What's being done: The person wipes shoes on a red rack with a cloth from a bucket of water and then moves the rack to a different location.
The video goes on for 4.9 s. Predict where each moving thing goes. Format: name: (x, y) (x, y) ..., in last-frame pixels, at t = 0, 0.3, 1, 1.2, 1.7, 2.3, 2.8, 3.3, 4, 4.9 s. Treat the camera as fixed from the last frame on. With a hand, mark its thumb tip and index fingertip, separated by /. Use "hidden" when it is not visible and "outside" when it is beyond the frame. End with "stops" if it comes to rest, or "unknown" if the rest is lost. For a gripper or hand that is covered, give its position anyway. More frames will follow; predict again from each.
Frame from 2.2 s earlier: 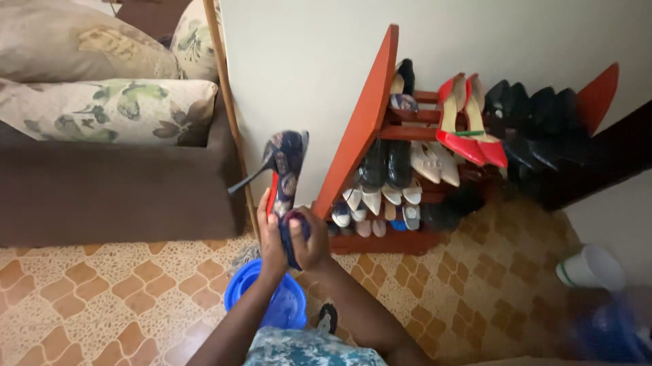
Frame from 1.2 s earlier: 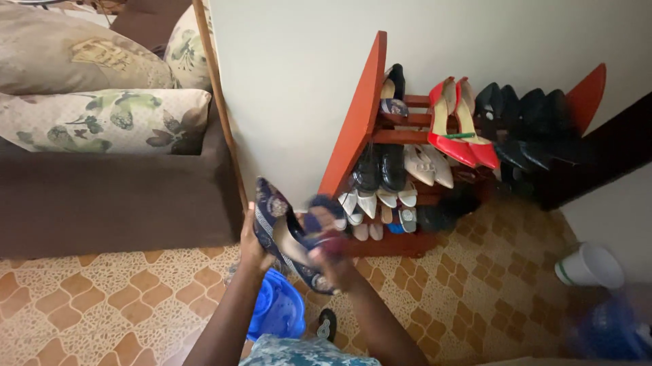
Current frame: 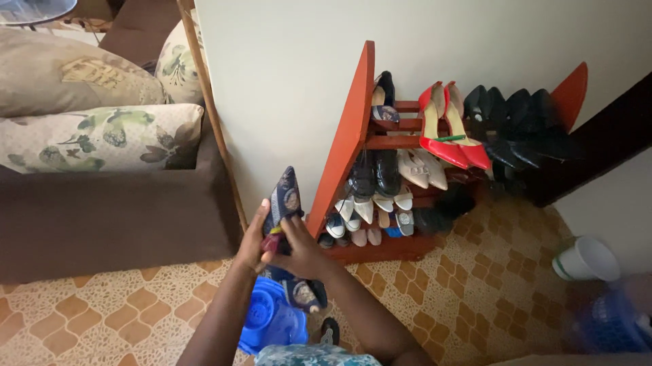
navy patterned high-heeled shoe: (288, 232) (279, 213) (293, 218) (322, 229) (382, 201) (462, 138) (441, 121) (433, 129) (385, 191) (386, 196)
navy patterned high-heeled shoe: (383, 100) (383, 100) (383, 100) (383, 100) (383, 100) (383, 100) (380, 89) (394, 110) (337, 164) (343, 147)
navy, maroon and yellow cloth: (274, 242) (283, 242) (295, 260) (313, 242) (385, 234) (487, 177) (444, 169) (425, 138) (402, 102) (361, 114)
left hand: (262, 204)/(288, 211) (267, 205)/(266, 188) (276, 204)/(297, 203) (306, 210)/(322, 208) (392, 207)/(382, 169) (422, 115)/(419, 90) (394, 115)/(389, 104) (433, 153)/(415, 137) (380, 193)/(369, 186) (380, 205)/(375, 186)
right hand: (266, 259)/(278, 227) (271, 255)/(288, 224) (292, 281)/(299, 247) (295, 247)/(311, 239) (380, 217)/(382, 207) (479, 197)/(474, 175) (454, 170)/(442, 157) (452, 190)/(449, 186) (394, 85)/(407, 73) (373, 114)/(369, 106)

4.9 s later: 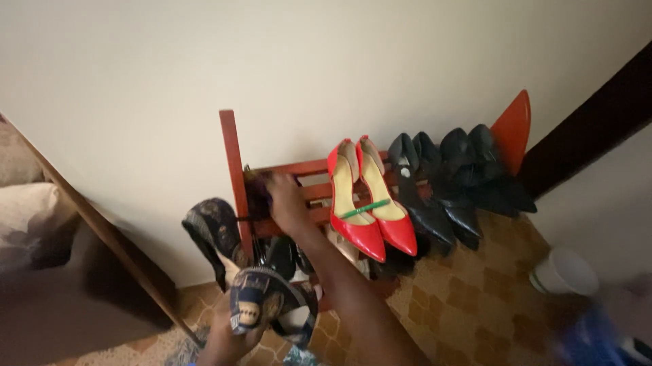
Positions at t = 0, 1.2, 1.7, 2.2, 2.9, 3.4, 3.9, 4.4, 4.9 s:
navy patterned high-heeled shoe: (273, 303) (307, 187) (289, 165) (290, 167) (304, 193) (294, 182) stops
navy patterned high-heeled shoe: (219, 244) (252, 164) (247, 161) (253, 167) (261, 186) (251, 179) (258, 183) (253, 185) (257, 178)
navy, maroon and yellow cloth: (258, 189) (298, 242) (312, 217) (302, 213) (311, 244) (305, 222) (325, 234) (316, 245) (301, 267)
left hand: (265, 316)/(258, 291) (290, 200)/(272, 180) (283, 202)/(275, 188) (281, 200)/(276, 176) (283, 231)/(283, 213) (269, 222)/(268, 194) (280, 218)/(269, 193) (274, 229)/(271, 209) (278, 227)/(274, 202)
right hand: (271, 187)/(266, 178) (287, 245)/(299, 219) (293, 201)/(298, 184) (292, 215)/(298, 191) (301, 256)/(311, 224) (299, 237)/(308, 206) (305, 235)/(318, 203) (309, 256)/(314, 229) (297, 251)/(307, 244)

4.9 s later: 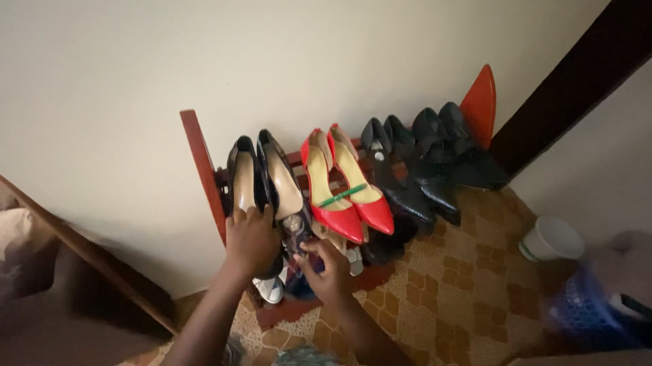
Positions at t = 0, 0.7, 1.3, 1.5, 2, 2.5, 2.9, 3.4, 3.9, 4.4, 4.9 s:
navy patterned high-heeled shoe: (284, 191) (293, 213) stops
navy patterned high-heeled shoe: (244, 188) (252, 216) stops
navy, maroon and yellow cloth: (305, 272) (312, 278) (334, 293) (307, 307) outside outside outside outside outside stops
red wooden shoe rack with shoes: (343, 203) (343, 203) (343, 203) (343, 203) (343, 203) (343, 203) (343, 203) (343, 203) (343, 203) (375, 203) (369, 219)
left hand: (275, 234)/(266, 210) (234, 253)/(223, 245) (286, 286)/(260, 281) (266, 292)/(247, 284) outside outside outside outside outside (243, 234)/(233, 217) (257, 233)/(261, 223)
right hand: (298, 255)/(307, 247) (307, 276)/(324, 248) (365, 291)/(352, 273) (344, 318)/(332, 285) outside outside outside outside outside (241, 271)/(257, 257) (254, 277)/(268, 276)

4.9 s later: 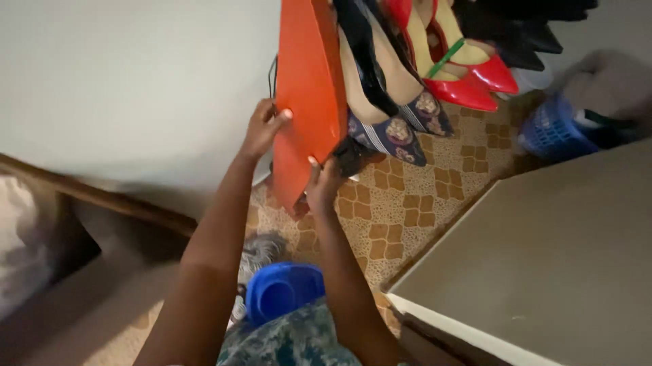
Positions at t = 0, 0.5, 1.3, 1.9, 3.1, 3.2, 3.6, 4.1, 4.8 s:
red wooden shoe rack with shoes: (377, 86) (392, 107) (413, 140) (412, 142) (439, 140) (437, 138) (443, 155) (435, 153) (440, 173)
left hand: (296, 113)/(289, 103) (309, 146)/(305, 139) (381, 245)/(361, 234) (393, 256)/(379, 244) (408, 272)/(395, 253) (407, 270)/(394, 254) (407, 282)/(396, 264) (392, 276)/(380, 260) (372, 279)/(364, 253)
right hand: (310, 157)/(321, 155) (331, 192)/(340, 183) (420, 274)/(421, 249) (433, 279)/(428, 249) (449, 277)/(432, 246) (451, 285)/(439, 248) (463, 306)/(452, 270) (442, 295)/(434, 261) (424, 310)/(427, 278)

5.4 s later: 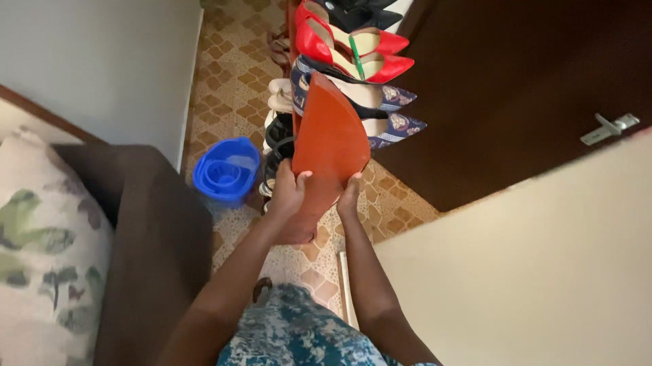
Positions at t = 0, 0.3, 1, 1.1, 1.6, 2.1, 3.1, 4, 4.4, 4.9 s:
red wooden shoe rack with shoes: (316, 86) (319, 90) (312, 88) (313, 85) (316, 92) (308, 97) (318, 119) (328, 165) (378, 240) (442, 312)
left hand: (308, 168)/(294, 161) (310, 169)/(297, 162) (311, 174)/(298, 166) (311, 172)/(300, 164) (317, 173)/(307, 166) (314, 183)/(302, 176) (351, 236)/(342, 226) (313, 166)/(317, 166) (354, 159)/(339, 140) (392, 150)/(369, 128)
right hand: (360, 176)/(349, 160) (358, 176)/(342, 162) (359, 176)/(343, 159) (359, 175)/(344, 160) (368, 178)/(353, 159) (363, 177)/(349, 159) (404, 224)/(394, 200) (292, 310)/(293, 303) (360, 293)/(376, 275) outside

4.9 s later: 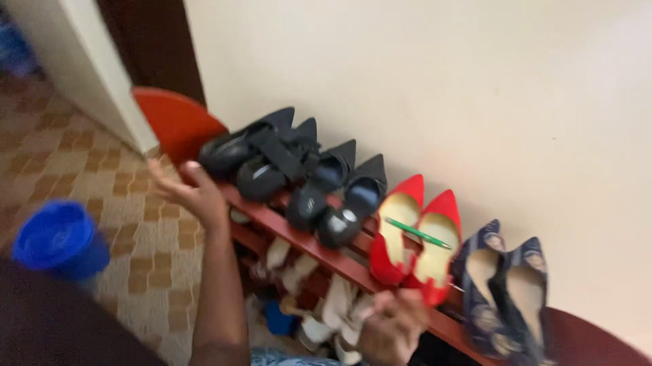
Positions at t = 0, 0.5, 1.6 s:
red wooden shoe rack with shoes: (326, 249) (411, 211) (483, 326)
left hand: (194, 160)/(153, 157) (261, 123)/(263, 113) (361, 278)/(367, 258)
right hand: (363, 301)/(362, 304) (390, 215)/(383, 205) (305, 339)/(299, 331)

